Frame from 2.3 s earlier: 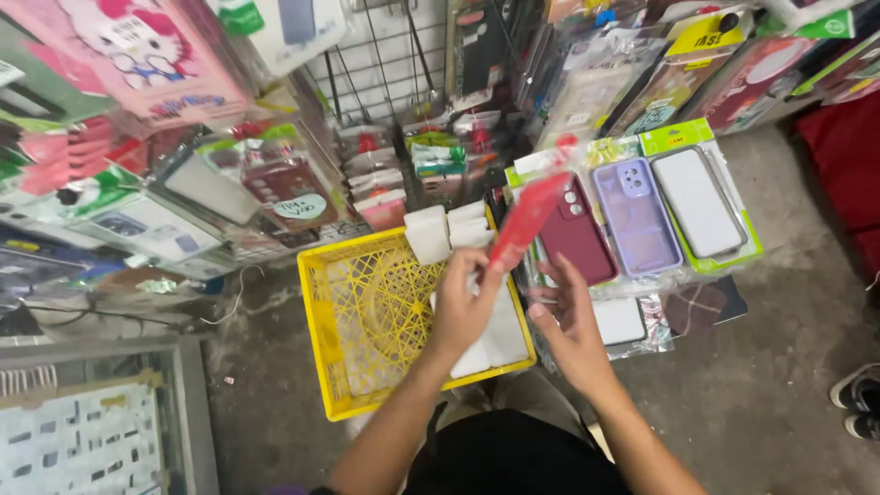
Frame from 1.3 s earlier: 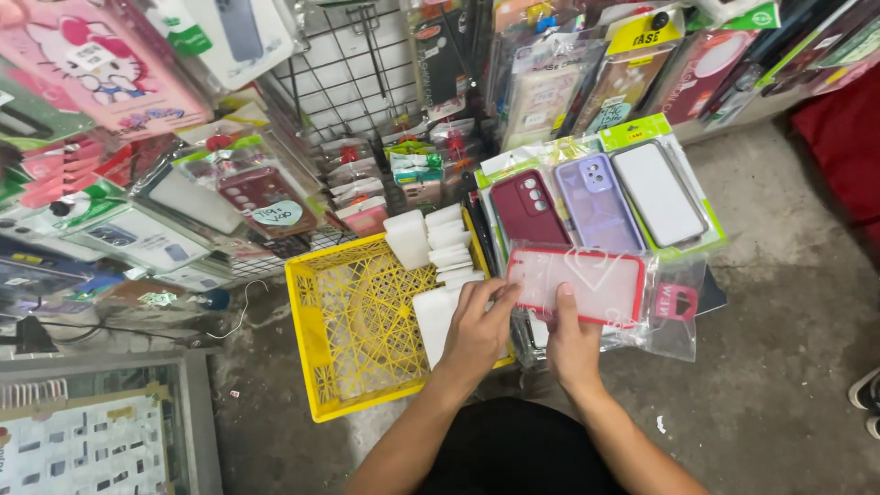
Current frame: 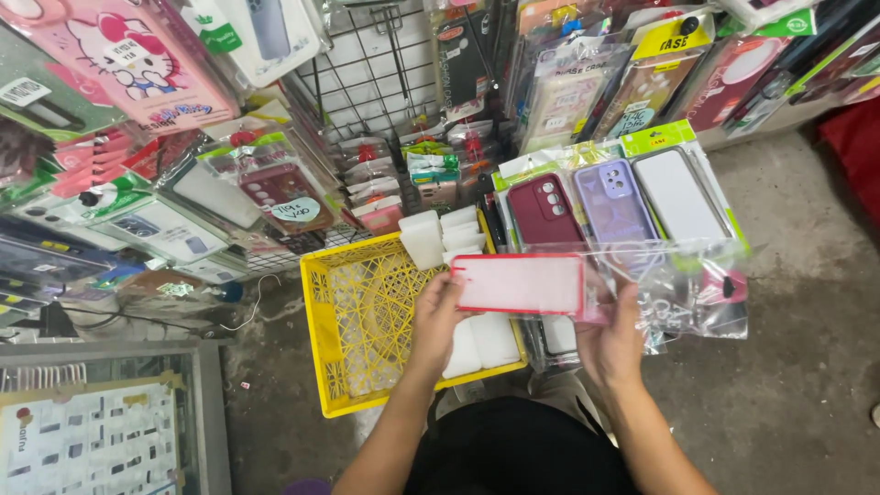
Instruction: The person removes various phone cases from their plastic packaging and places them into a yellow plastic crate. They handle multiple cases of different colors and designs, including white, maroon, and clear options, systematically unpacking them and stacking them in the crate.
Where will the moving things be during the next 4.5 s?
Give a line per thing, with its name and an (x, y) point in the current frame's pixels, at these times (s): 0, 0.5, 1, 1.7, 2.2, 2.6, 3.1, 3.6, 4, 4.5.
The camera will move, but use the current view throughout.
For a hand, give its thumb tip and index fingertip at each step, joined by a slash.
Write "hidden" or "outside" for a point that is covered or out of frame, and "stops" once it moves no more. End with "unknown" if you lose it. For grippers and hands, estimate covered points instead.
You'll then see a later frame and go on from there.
red phone case: (518, 285) (527, 283) (570, 311) (554, 318) (545, 314) (533, 336) (538, 341) (572, 328) (593, 334) (598, 322)
clear plastic sleeve with pink hang tab: (663, 289) (631, 289) (606, 296) (597, 277) (626, 298) (623, 312) (621, 316) (625, 321) (614, 317) (614, 316)
white foam insert: (518, 285) (527, 283) (569, 311) (567, 313) (545, 312) (527, 311) (515, 302) (534, 354) (581, 362) (589, 370)
left hand: (462, 282)/(472, 278) (473, 295)/(467, 282) (514, 340)/(519, 309) (519, 337)/(501, 296) (500, 318)/(503, 305) (481, 312)/(487, 303) (468, 306)/(477, 298) (487, 333)/(496, 330) (545, 353)/(546, 344) (561, 358)/(560, 352)
right hand: (639, 289)/(607, 255) (624, 299)/(574, 271) (611, 298)/(569, 281) (582, 300)/(555, 290) (582, 309)/(547, 293) (615, 309)/(587, 291) (602, 321)/(576, 304) (607, 337)/(595, 328) (638, 351)/(639, 345) (645, 322)/(651, 326)

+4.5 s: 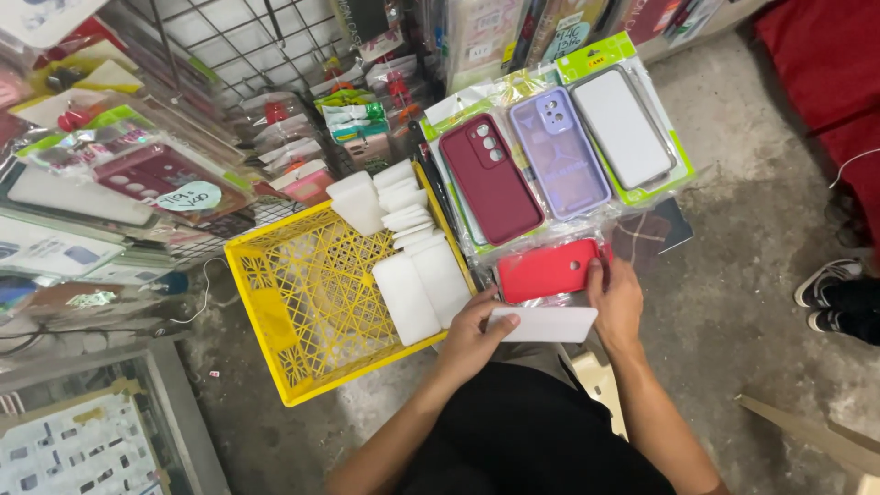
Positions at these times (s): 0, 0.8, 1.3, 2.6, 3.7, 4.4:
white foam insert: (542, 325) (542, 325) (393, 258) (357, 212) (359, 211) (351, 201)
left hand: (512, 317)/(511, 310) (514, 318)/(508, 308) (383, 300)/(376, 291) (371, 231)/(352, 218) (382, 224)/(357, 220) (356, 239)/(340, 238)
right hand: (595, 262)/(602, 264) (601, 270)/(610, 249) (590, 294)/(598, 277) (371, 217)/(354, 207) (353, 239)/(342, 209) (525, 253)/(524, 228)

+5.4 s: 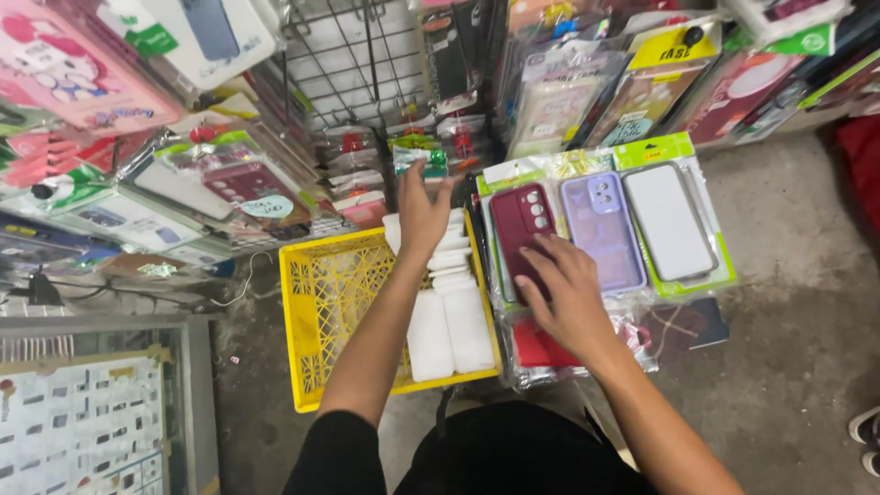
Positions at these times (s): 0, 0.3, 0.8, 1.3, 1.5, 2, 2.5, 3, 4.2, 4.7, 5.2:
clear gray-edged phone case: (451, 55) (451, 55) (458, 65) (468, 188) (493, 254) (496, 296) (554, 284) (606, 277) (595, 269) (595, 275) (579, 280)
clear plastic sleeve with orange hang tab: (451, 49) (451, 49) (459, 56) (470, 173) (509, 255) (512, 304) (569, 288) (624, 276) (617, 264) (618, 268) (613, 272)
white foam insert: hidden hidden hidden hidden (491, 255) (492, 298) (554, 286) (610, 278) (599, 270) (600, 276) (583, 282)
left hand: (447, 179)/(423, 159) (462, 86)/(417, 67) (451, 101)/(439, 95) (451, 227)/(445, 215) (457, 300)/(457, 284) (424, 323)/(417, 314) (449, 307)/(440, 299) (516, 298)/(517, 278) (534, 301)/(538, 291) (536, 305)/(537, 296) (518, 302)/(523, 298)
right hand: (521, 282)/(526, 251) (517, 273)/(518, 238) (525, 277)/(527, 243) (489, 265)/(511, 215) (495, 276)/(486, 261) (502, 312)/(494, 293) (573, 301)/(559, 277) (629, 290)/(619, 262) (622, 277)/(599, 257) (672, 258)/(605, 249) (668, 261)/(605, 251)

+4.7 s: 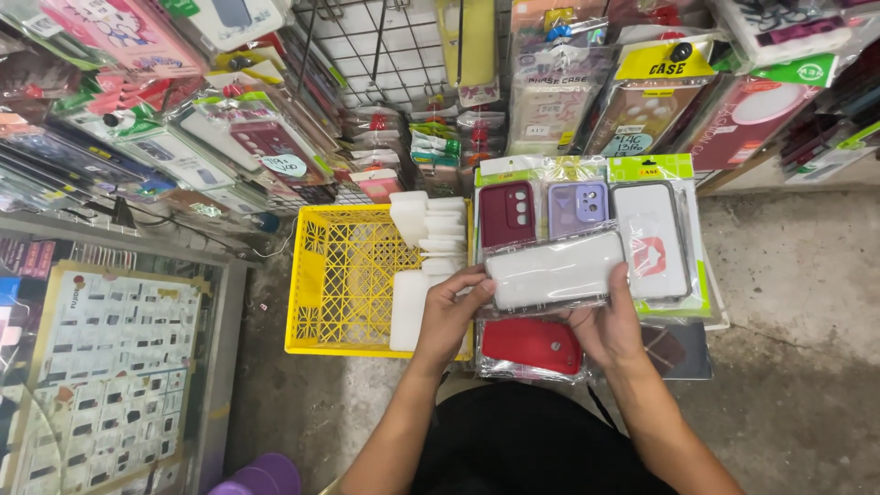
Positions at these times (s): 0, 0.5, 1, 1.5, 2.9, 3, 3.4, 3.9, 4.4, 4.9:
clear gray-edged phone case: (555, 271) (542, 275) (471, 274) (527, 257) (464, 289) (458, 283) (435, 278) (450, 270) (429, 270) (431, 275)
clear plastic sleeve with orange hang tab: (575, 267) (572, 270) (615, 264) (616, 250) (497, 229) (491, 223) (473, 226) (489, 224) (465, 223) (468, 232)
white foam insert: (555, 271) (542, 275) (471, 274) (526, 257) (466, 289) (461, 284) (439, 278) (372, 213) (410, 221) (424, 221)
left hand: (489, 286)/(495, 280) (476, 281)/(483, 280) (406, 275)/(416, 274) (457, 274)/(457, 259) (431, 288)/(442, 280) (426, 280)/(433, 283) (402, 271)/(413, 268) (357, 232)/(365, 226) (395, 241)/(395, 237) (420, 245)/(404, 235)
right hand: (626, 264)/(570, 248) (626, 269)/(573, 251) (678, 261)/(635, 232) (625, 256)/(581, 228) (491, 247)/(480, 244) (497, 234)/(479, 241) (468, 257)/(462, 244) (478, 260)/(483, 242) (452, 261)/(466, 237) (454, 265)/(470, 241)

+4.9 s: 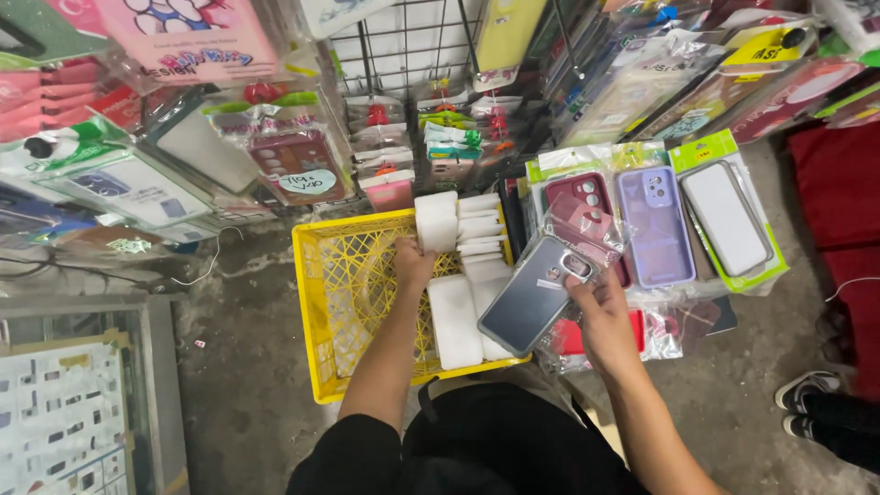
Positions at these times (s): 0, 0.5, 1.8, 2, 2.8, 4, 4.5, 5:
clear gray-edged phone case: (536, 294) (526, 293) (614, 360) (622, 350) (636, 342) (619, 333) (622, 329) (625, 320)
clear plastic sleeve with orange hang tab: (575, 241) (562, 237) (651, 350) (652, 342) (646, 342) (635, 335) (639, 331) (647, 324)
left hand: (437, 248)/(414, 240) (431, 254)/(431, 249) (600, 356)/(572, 332) (590, 340)/(579, 324) (570, 335)/(560, 319) (576, 339)/(568, 318) (579, 341)/(569, 314) (563, 276)/(552, 261)
right hand: (569, 280)/(575, 250) (561, 269)/(563, 243) (665, 371)/(660, 368) (671, 359)/(667, 353) (680, 350)/(684, 347) (666, 347)/(667, 341) (669, 339)/(674, 338) (695, 315)/(708, 298)

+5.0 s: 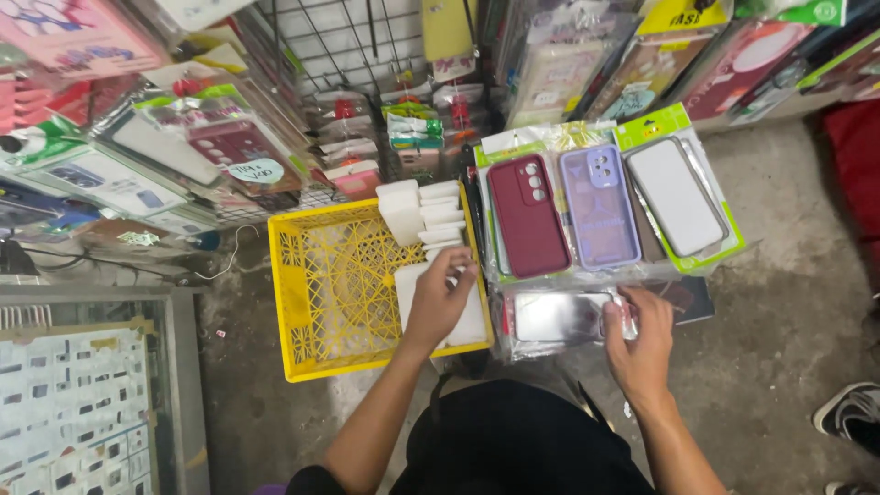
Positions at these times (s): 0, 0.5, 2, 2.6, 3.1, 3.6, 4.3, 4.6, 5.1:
yellow phone case in plastic packaging: (447, 29) (447, 29) (448, 153) (566, 247) (583, 255) (568, 261) (563, 248) (558, 252) (546, 250)
left hand: (476, 268)/(470, 254) (459, 66)/(437, 43) (431, 191)/(426, 164) (531, 296)/(520, 256) (521, 285)/(517, 268) (498, 282)/(496, 245) (484, 273)/(489, 264) (477, 278)/(480, 271) (487, 294)/(486, 287)
right hand: (610, 307)/(623, 289) (471, 193)/(483, 152) (485, 224)/(514, 171) (568, 236)/(549, 197) (622, 250)/(575, 211) (616, 247)/(564, 211) (593, 225)/(564, 211) (581, 231)/(562, 211) (554, 238)/(543, 228)

